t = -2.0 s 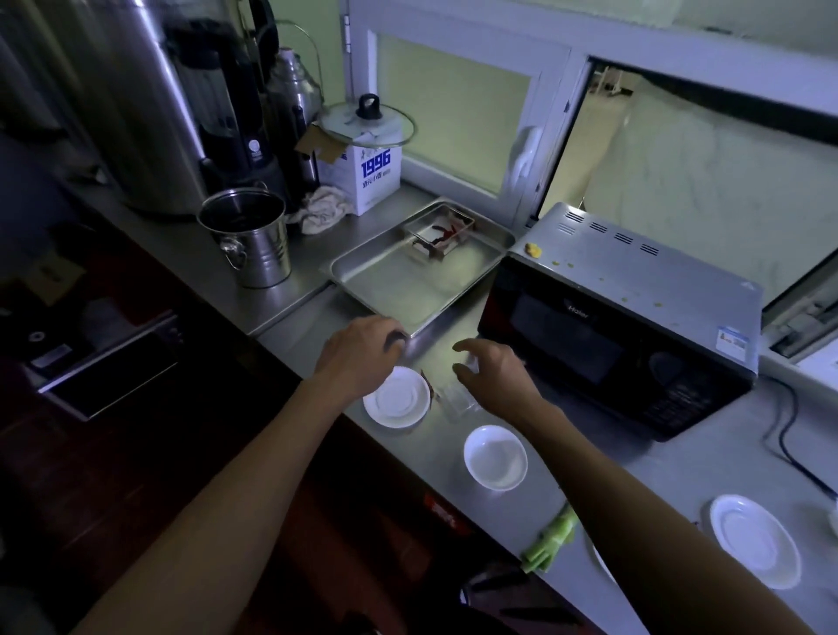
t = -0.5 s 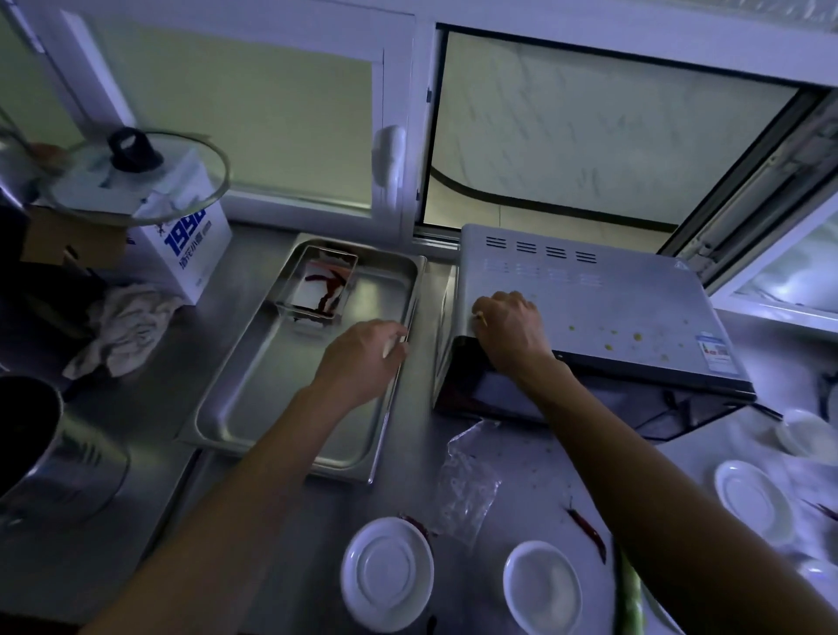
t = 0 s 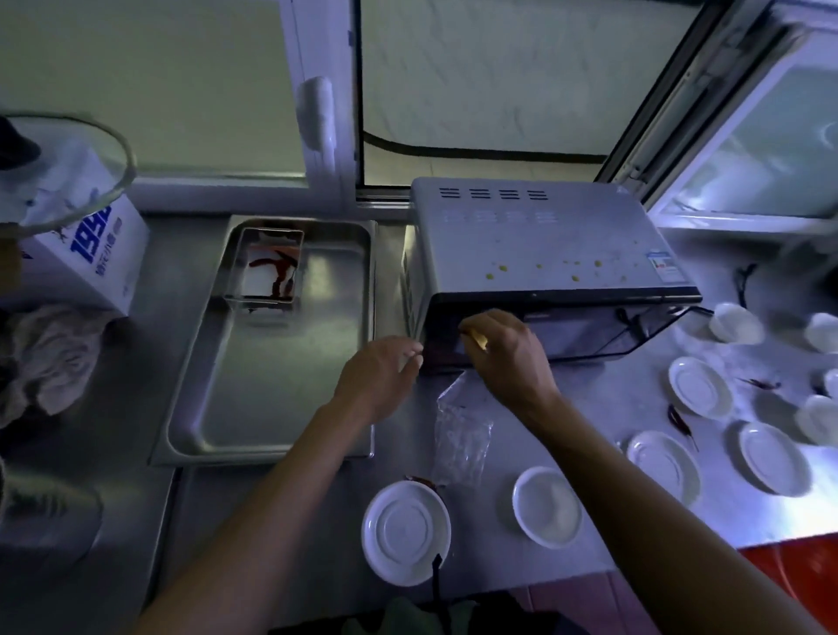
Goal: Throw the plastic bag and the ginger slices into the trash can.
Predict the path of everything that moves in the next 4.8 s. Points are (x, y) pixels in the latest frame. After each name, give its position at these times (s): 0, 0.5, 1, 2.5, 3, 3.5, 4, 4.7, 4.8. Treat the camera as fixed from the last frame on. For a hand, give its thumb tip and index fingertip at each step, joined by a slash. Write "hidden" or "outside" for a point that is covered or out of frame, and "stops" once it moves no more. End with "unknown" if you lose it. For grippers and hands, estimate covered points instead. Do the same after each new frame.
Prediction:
yellow ginger slices: (479, 340) (511, 423) (519, 435) (600, 441) (732, 523) outside outside outside outside
clear plastic bag: (461, 439) (461, 439) (463, 437) (516, 411) (626, 435) (837, 560) outside outside outside
left hand: (416, 356)/(420, 348) (445, 423)/(443, 401) (459, 439)/(437, 430) (513, 412)/(513, 411) (624, 449)/(621, 448) outside outside outside outside
right hand: (472, 337)/(468, 332) (504, 420)/(498, 416) (509, 436)/(500, 434) (583, 435)/(575, 428) (701, 500)/(690, 506) outside outside outside outside

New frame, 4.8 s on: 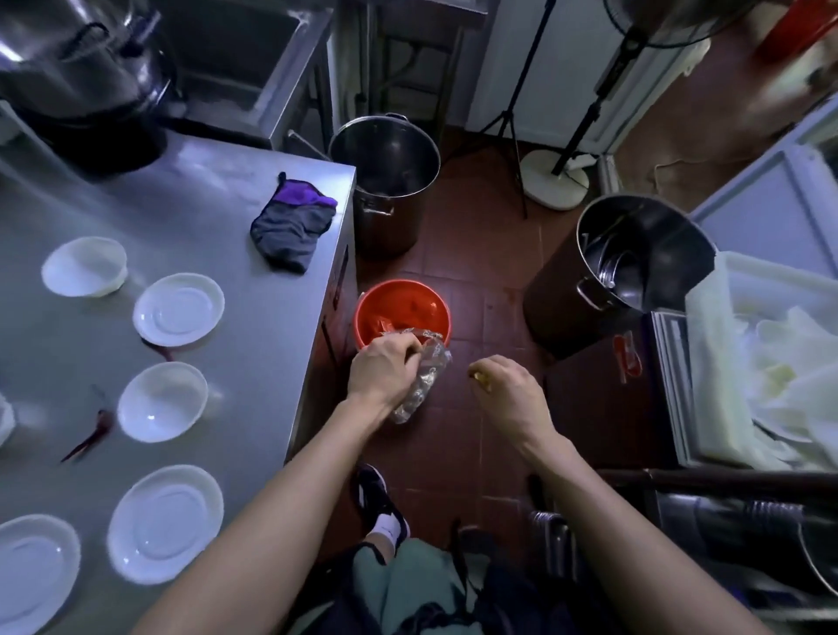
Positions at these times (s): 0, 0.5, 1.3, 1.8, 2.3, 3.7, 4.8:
yellow ginger slices: (479, 378) (456, 308) (475, 281) (445, 299) (432, 311) (415, 324) hidden
clear plastic bag: (424, 371) (409, 305) (434, 257) (420, 281) (411, 302) (391, 321) (391, 321)
left hand: (420, 353)/(420, 352) (403, 298)/(403, 296) (426, 261)/(427, 259) (411, 284)/(413, 283) (403, 305)/(406, 304) (392, 329)/(392, 329) (406, 273)/(401, 274)
right hand: (474, 381)/(473, 380) (453, 305)/(448, 302) (473, 277)/(464, 277) (442, 298)/(438, 297) (429, 310)/(425, 309) (412, 322)/(410, 322) (425, 274)/(419, 273)

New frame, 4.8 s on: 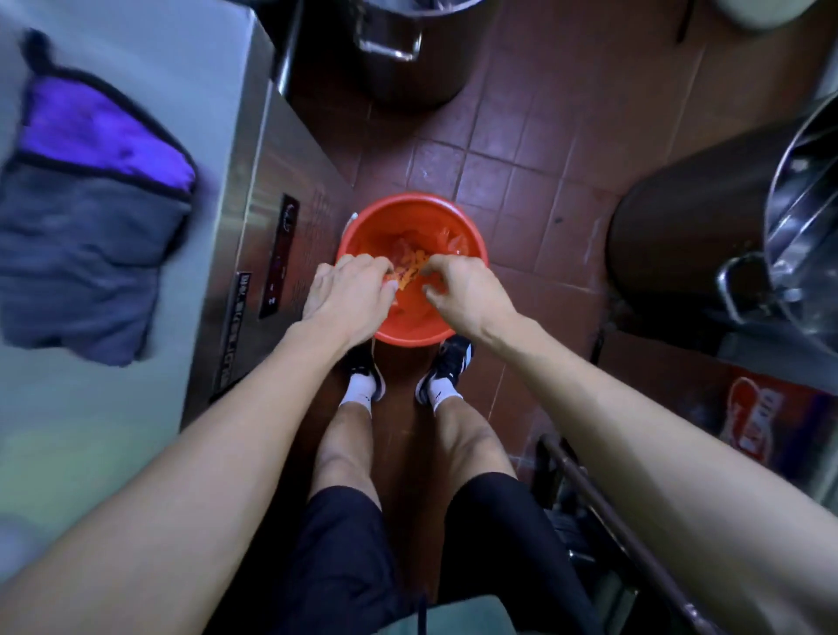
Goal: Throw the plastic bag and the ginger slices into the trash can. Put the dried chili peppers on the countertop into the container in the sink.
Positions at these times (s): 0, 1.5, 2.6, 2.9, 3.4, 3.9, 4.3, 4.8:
left hand: (394, 278)/(389, 266) outside outside outside outside outside outside outside
right hand: (432, 286)/(423, 272) outside outside outside outside outside outside outside

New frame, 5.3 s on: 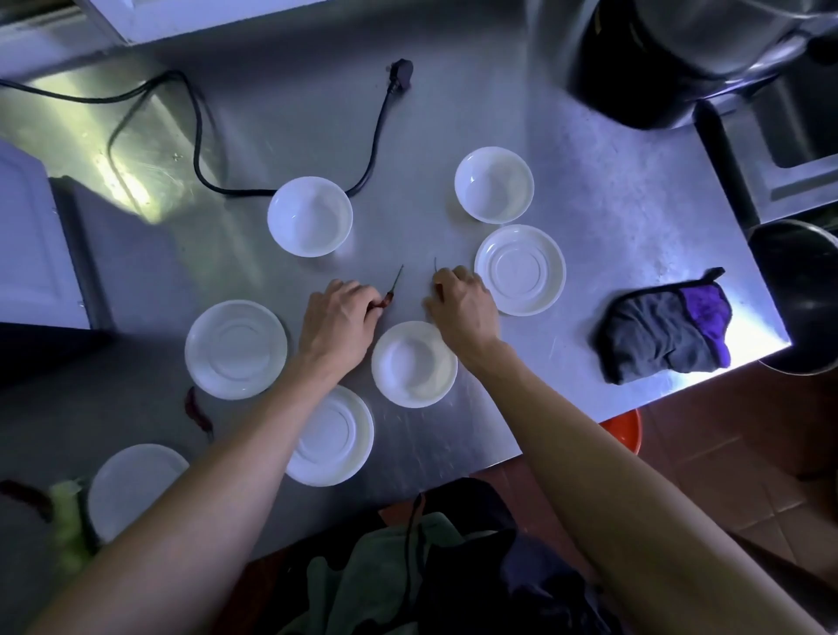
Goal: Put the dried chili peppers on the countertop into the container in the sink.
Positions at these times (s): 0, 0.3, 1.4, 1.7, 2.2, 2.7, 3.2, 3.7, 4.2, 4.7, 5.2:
dried red chili pepper: (384, 301) (351, 312) (115, 551) outside outside outside outside outside outside outside outside
dried red chili pepper: (437, 288) (430, 283) (187, 452) outside outside outside outside outside outside outside outside
left hand: (372, 308)/(370, 308) (341, 321)/(341, 320) (94, 598)/(104, 587) outside outside outside outside outside outside outside outside
right hand: (441, 299)/(441, 295) (446, 291)/(440, 289) (155, 508)/(148, 506) outside outside outside outside outside outside outside outside

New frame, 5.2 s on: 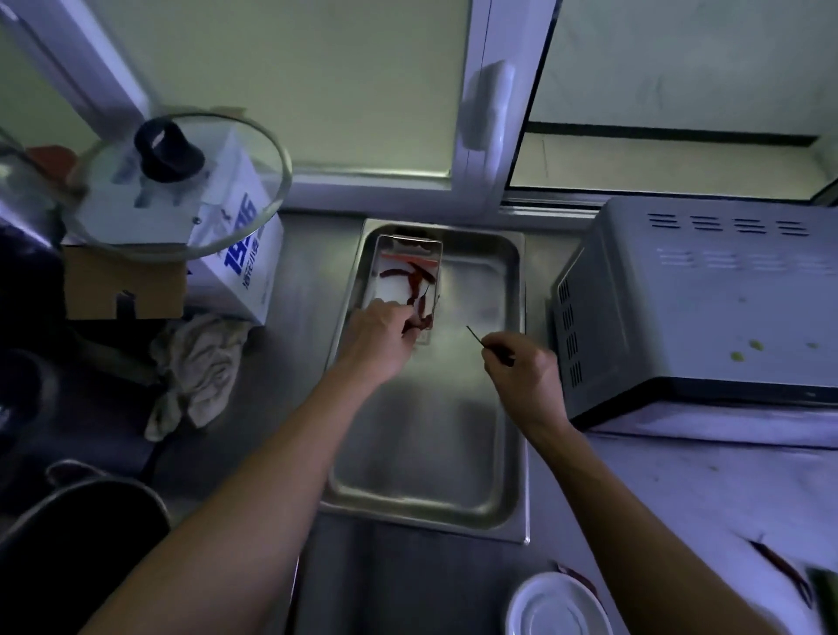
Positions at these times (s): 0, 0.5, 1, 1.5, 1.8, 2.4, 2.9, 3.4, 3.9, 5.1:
dried red chili pepper: (419, 322) (413, 294) (394, 301) stops
dried red chili pepper: (499, 351) (469, 321) (448, 295) (398, 277) (401, 292) (401, 292) hidden hidden hidden hidden
left hand: (415, 325)/(416, 319) (411, 292)/(414, 288) (389, 288)/(392, 278) (361, 287)/(364, 281) (371, 299)/(375, 290) (486, 384)/(489, 378) (586, 587)/(586, 576) outside (592, 589)/(594, 578) (586, 593)/(587, 576)
right hand: (489, 352)/(483, 343) (459, 316)/(453, 308) (437, 291)/(432, 283) (395, 276)/(389, 271) (406, 280)/(402, 272) (527, 450)/(524, 430) (646, 626)/(644, 598) outside outside outside

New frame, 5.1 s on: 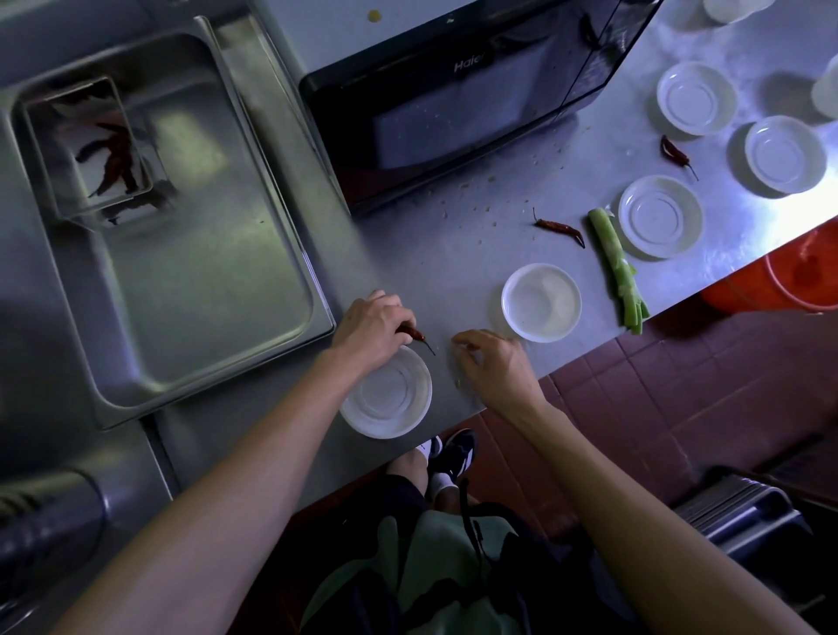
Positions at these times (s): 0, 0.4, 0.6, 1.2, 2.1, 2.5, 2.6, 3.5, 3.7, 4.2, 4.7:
dried red chili pepper: (411, 331) (420, 329) (425, 323) (442, 291) (487, 245) (470, 236) (451, 239) (223, 254) (174, 236) (109, 173) (121, 173)
dried red chili pepper: (560, 229) (560, 229) (560, 229) (560, 229) (543, 219) (529, 205) (511, 208) (286, 230) (232, 205) (156, 142) (141, 152)
left hand: (412, 336)/(412, 325) (419, 332)/(415, 324) (419, 323)/(417, 321) (445, 290)/(446, 287) (508, 237)/(510, 233) (488, 226)/(486, 224) (470, 229)/(469, 227) (208, 252)/(208, 244) (154, 230)/(154, 221) (83, 169)/(86, 157) (91, 179)/(97, 172)
right hand: (466, 349)/(457, 341) (475, 335)/(462, 325) (481, 313)/(468, 303) (539, 251)/(528, 238) (562, 223)/(551, 219) (538, 208)/(527, 204) (521, 208)/(513, 206) (287, 232)/(276, 228) (233, 205)/(220, 201) (160, 147)/(141, 140) (140, 154)/(127, 149)

